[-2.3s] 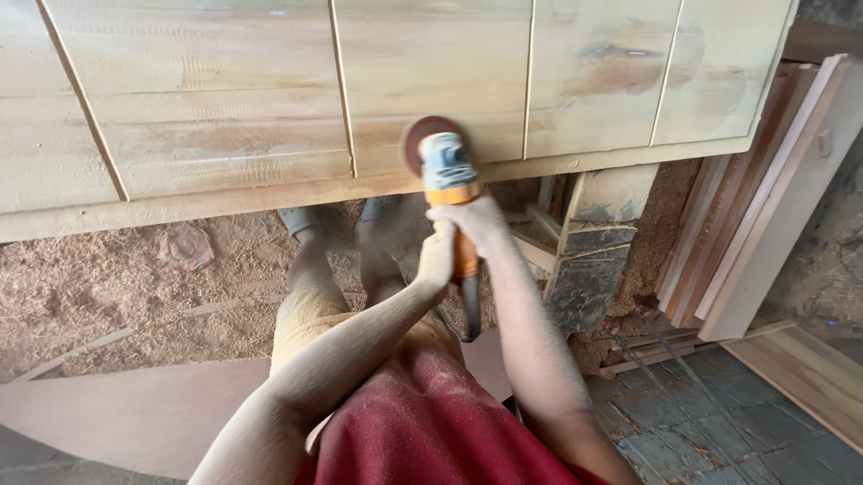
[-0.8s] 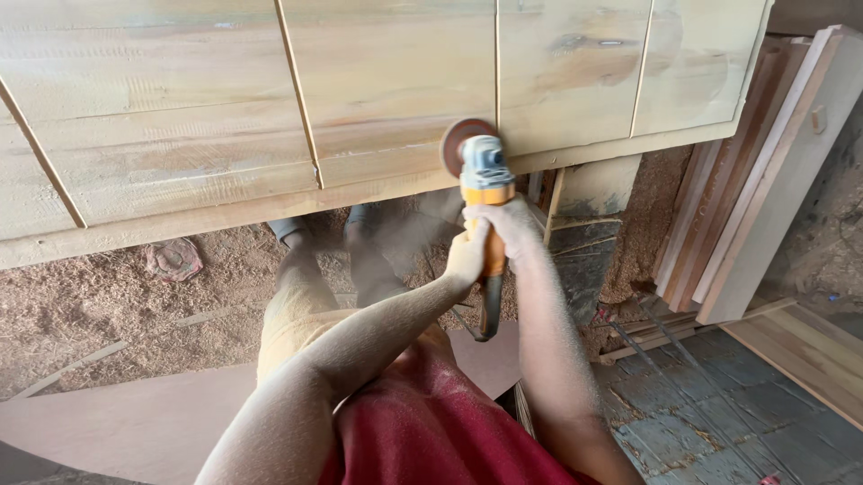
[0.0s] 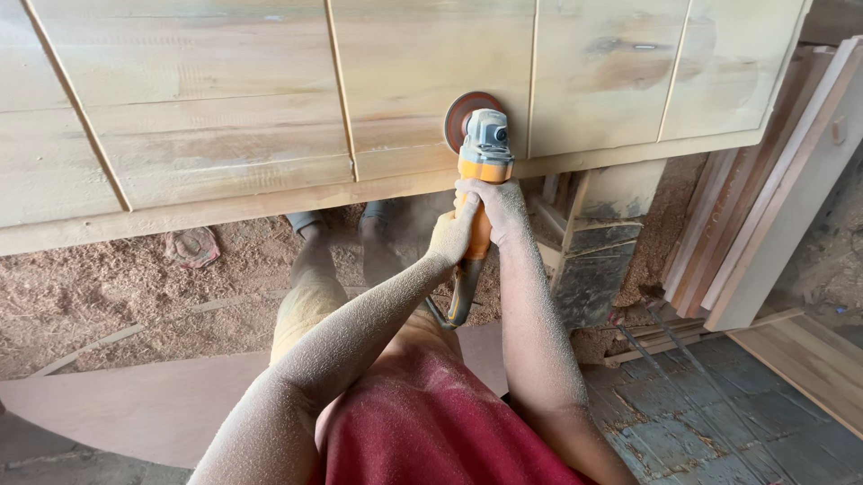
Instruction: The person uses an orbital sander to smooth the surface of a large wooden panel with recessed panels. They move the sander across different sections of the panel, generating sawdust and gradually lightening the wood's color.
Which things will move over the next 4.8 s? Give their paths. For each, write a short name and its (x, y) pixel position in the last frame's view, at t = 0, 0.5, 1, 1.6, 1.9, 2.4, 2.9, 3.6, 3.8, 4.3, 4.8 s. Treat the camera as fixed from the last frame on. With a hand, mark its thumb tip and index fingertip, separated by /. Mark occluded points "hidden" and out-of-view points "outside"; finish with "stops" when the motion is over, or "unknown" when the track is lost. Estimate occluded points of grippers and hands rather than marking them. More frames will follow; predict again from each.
orange and grey disc sander: (484, 170) (415, 186) (532, 182) (491, 171) (505, 171) (275, 164) (413, 165) (352, 113) (297, 120) (167, 136) (159, 145)
left hand: (472, 197)/(481, 221) (397, 213)/(427, 234) (517, 205)/(514, 226) (481, 201)/(495, 224) (489, 199)/(498, 221) (271, 199)/(325, 213) (403, 193)/(430, 216) (346, 150)/(380, 174) (293, 157)/(335, 178) (165, 174)/(224, 197) (158, 184)/(231, 196)
right hand: (462, 185)/(464, 179) (388, 206)/(398, 191) (509, 195)/(508, 186) (473, 187)/(477, 180) (483, 187)/(483, 179) (248, 198)/(261, 180) (389, 187)/(397, 174) (321, 136)/(331, 132) (259, 143)/(272, 138) (115, 162)/(137, 152) (121, 185)/(145, 164)

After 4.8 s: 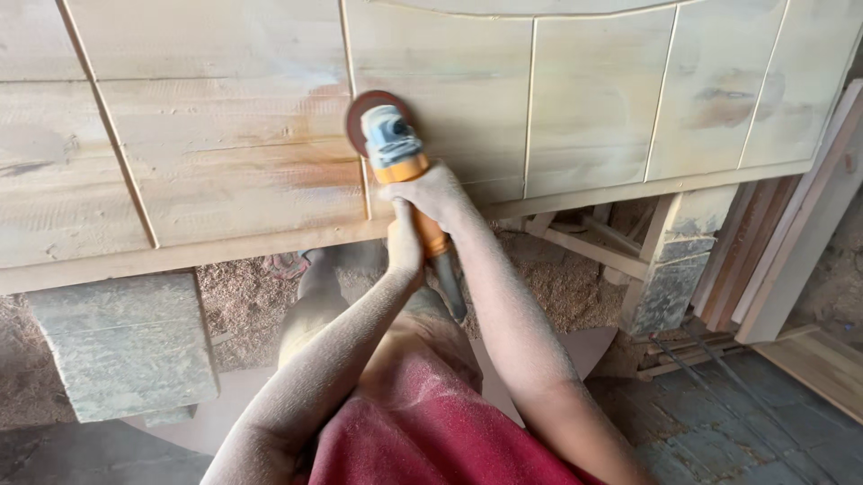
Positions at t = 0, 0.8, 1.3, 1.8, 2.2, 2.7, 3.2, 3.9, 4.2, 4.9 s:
orange and grey disc sander: (402, 168) (515, 156) (458, 156) (394, 160) (367, 166) (528, 146) (455, 123) (348, 146) (382, 147) (507, 96)
left hand: (395, 198)/(429, 209) (505, 180)/(512, 205) (445, 181)/(463, 206) (378, 187)/(409, 209) (363, 200)/(399, 198) (519, 168)/(514, 198) (443, 148)/(459, 183) (336, 179)/(377, 190) (372, 180)/(408, 185) (493, 119)/(499, 160)
right hand: (387, 198)/(395, 183) (497, 169)/(498, 167) (436, 173)/(440, 169) (368, 182)/(374, 173) (353, 200)/(364, 177) (512, 161)/(512, 155) (432, 137)/(435, 136) (318, 171)/(331, 158) (367, 178)/(376, 159) (487, 110)/(489, 108)

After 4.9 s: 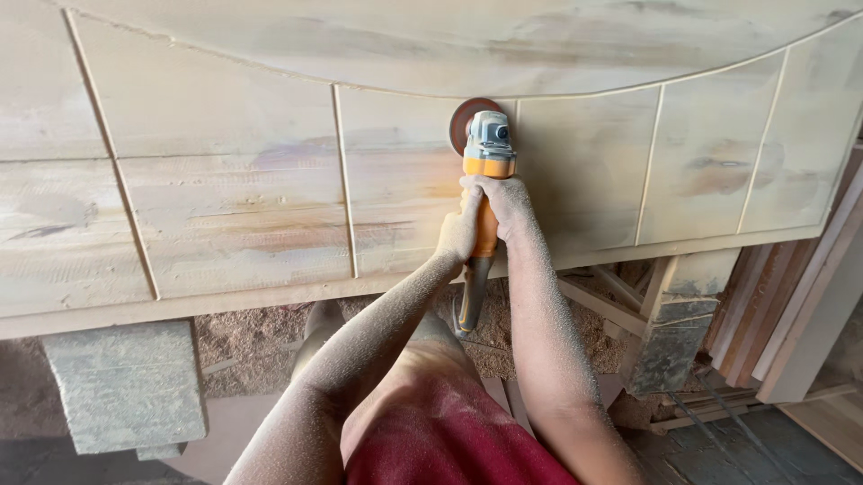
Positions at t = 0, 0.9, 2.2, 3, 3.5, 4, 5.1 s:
orange and grey disc sander: (488, 167) (329, 176) (503, 193) (322, 239) (517, 255) (445, 252) (447, 267)
left hand: (474, 188)/(485, 221) (319, 208)/(359, 208) (490, 213)/(505, 244) (317, 271)/(354, 262) (504, 277)/(510, 296) (434, 274)/(453, 293) (436, 288)/(462, 303)
right hand: (466, 181)/(470, 178) (313, 205)/(328, 186) (484, 212)/(489, 205) (307, 276)/(323, 250) (500, 271)/(498, 265) (423, 270)/(428, 265) (429, 295)/(439, 274)

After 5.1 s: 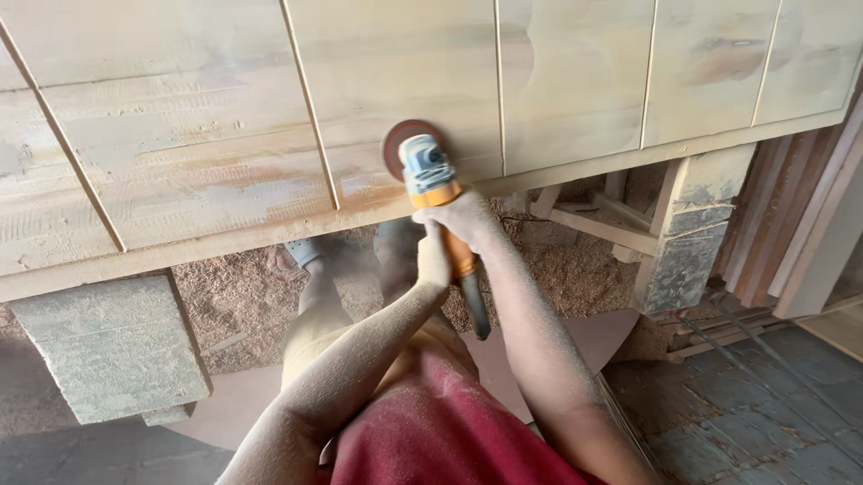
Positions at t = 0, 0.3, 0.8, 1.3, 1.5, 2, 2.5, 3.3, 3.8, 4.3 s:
orange and grey disc sander: (436, 194) (502, 169) (383, 165) (441, 223) (504, 210) (480, 189) (417, 208) (531, 204) (504, 192) (455, 197)
left hand: (426, 219)/(457, 236) (490, 195)/(501, 228) (368, 194)/(406, 212) (433, 241)/(454, 247) (493, 233)/(512, 254) (472, 214)/(487, 235) (406, 233)/(432, 250) (519, 226)/(525, 252) (494, 216)/(509, 236) (448, 222)/(469, 240)
right hand: (417, 222)/(427, 201) (483, 188)/(485, 180) (358, 189)/(367, 174) (421, 248)/(428, 230) (488, 230)/(490, 215) (463, 205)/(463, 201) (392, 229)/(397, 218) (517, 218)/(515, 206) (488, 205)/(486, 203) (436, 215)/(438, 211)

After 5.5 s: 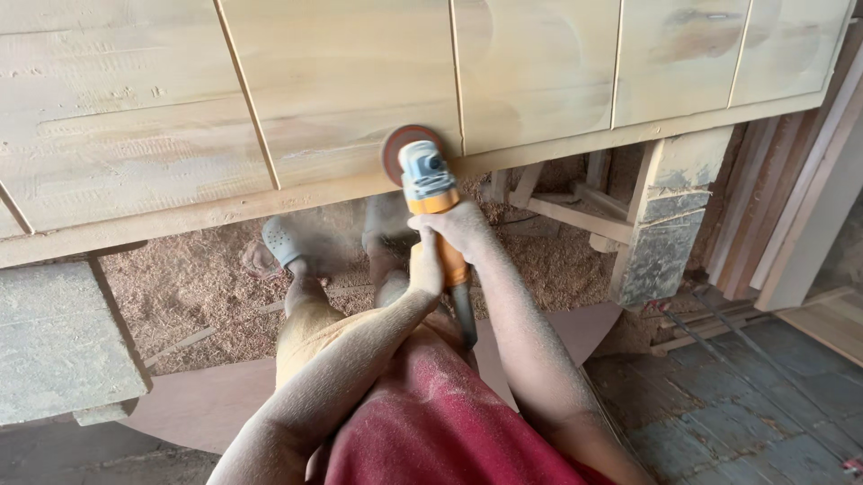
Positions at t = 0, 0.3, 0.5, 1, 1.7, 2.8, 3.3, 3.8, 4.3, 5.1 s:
orange and grey disc sander: (434, 202) (499, 178) (495, 165) (416, 170) (323, 197) (323, 222) (502, 169) (418, 166) (371, 176) (420, 210)
left hand: (420, 228)/(448, 239) (487, 202)/(495, 228) (485, 189)/(493, 217) (407, 196)/(432, 217) (317, 230)/(363, 244) (323, 259)/(358, 248) (492, 195)/(491, 221) (408, 194)/(431, 216) (362, 203)/(393, 220) (407, 233)/(436, 252)
right hand: (413, 227)/(424, 212) (482, 194)/(481, 185) (478, 179)/(476, 178) (392, 189)/(395, 186) (292, 230)/(303, 209) (306, 258)/(318, 232) (482, 185)/(481, 177) (396, 185)/(398, 182) (346, 195)/(350, 193) (398, 234)/(408, 218)

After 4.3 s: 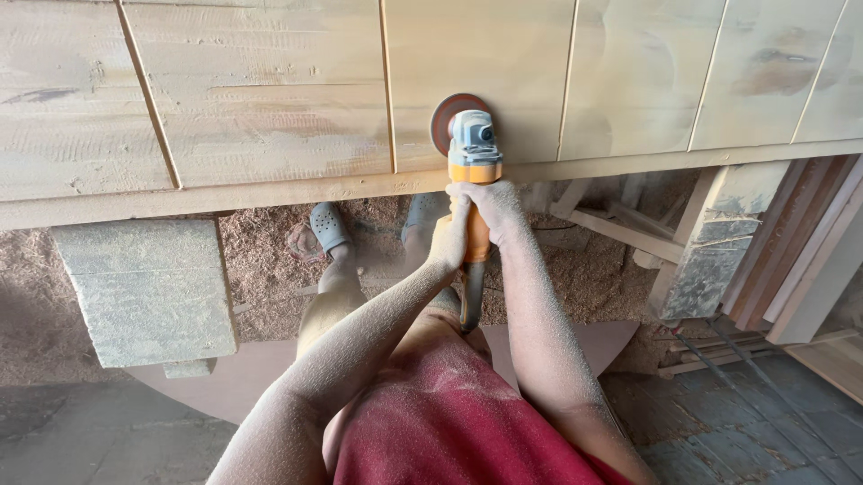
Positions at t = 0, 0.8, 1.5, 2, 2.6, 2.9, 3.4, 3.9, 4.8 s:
orange and grey disc sander: (475, 172) (507, 210) (541, 184) (513, 168) (449, 164) (622, 130) (508, 130) (543, 146) (235, 207)
left hand: (462, 197)/(480, 216) (491, 230)/(508, 251) (522, 207)/(532, 229) (500, 192)/(513, 217) (438, 194)/(457, 194) (607, 152)/(588, 189) (491, 166)/(512, 171) (534, 173)/(536, 198) (239, 240)/(274, 225)
right hand: (455, 188)/(455, 186) (491, 229)/(498, 216) (526, 203)/(529, 192) (495, 187)/(496, 180) (441, 193)/(446, 175) (608, 141)/(603, 137) (510, 155)/(514, 140) (527, 162)/(526, 153) (210, 244)/(227, 222)

